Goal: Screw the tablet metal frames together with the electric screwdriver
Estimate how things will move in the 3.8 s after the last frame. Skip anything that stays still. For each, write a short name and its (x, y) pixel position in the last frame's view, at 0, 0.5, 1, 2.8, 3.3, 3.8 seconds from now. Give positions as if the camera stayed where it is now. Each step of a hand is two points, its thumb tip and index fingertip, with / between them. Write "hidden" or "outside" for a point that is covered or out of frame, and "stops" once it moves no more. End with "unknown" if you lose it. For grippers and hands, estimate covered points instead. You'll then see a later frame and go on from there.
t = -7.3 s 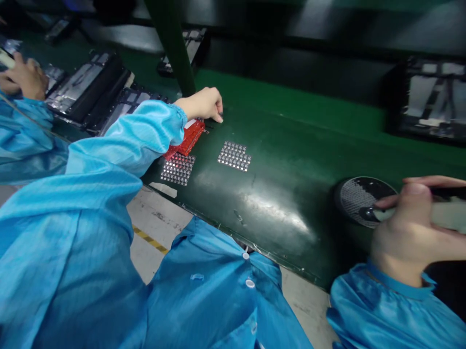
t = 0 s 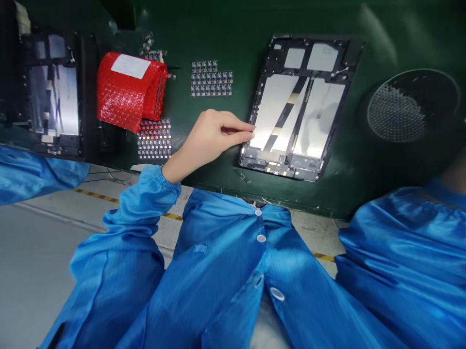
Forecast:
pale green electric screwdriver: hidden hidden outside hidden hidden (348, 30)
black and silver tablet frame: (299, 109) (300, 106) (309, 92) (284, 93) (287, 94) (287, 100)
left hand: (251, 136)/(256, 132) (251, 139)/(247, 119) (265, 130)/(263, 108) (263, 135)/(267, 113) (263, 135)/(270, 110) (261, 134)/(266, 112)

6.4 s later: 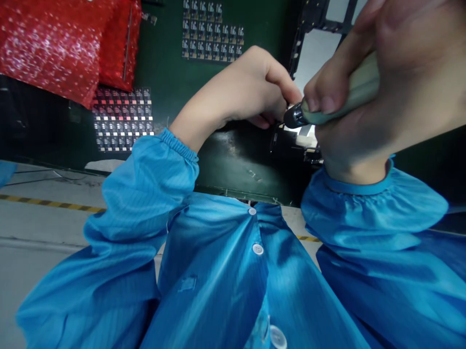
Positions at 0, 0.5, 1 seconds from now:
black and silver tablet frame: (320, 63) (324, 57) (334, 80)
left hand: (279, 114)/(299, 114) (273, 117)/(293, 115) (304, 150)/(299, 113)

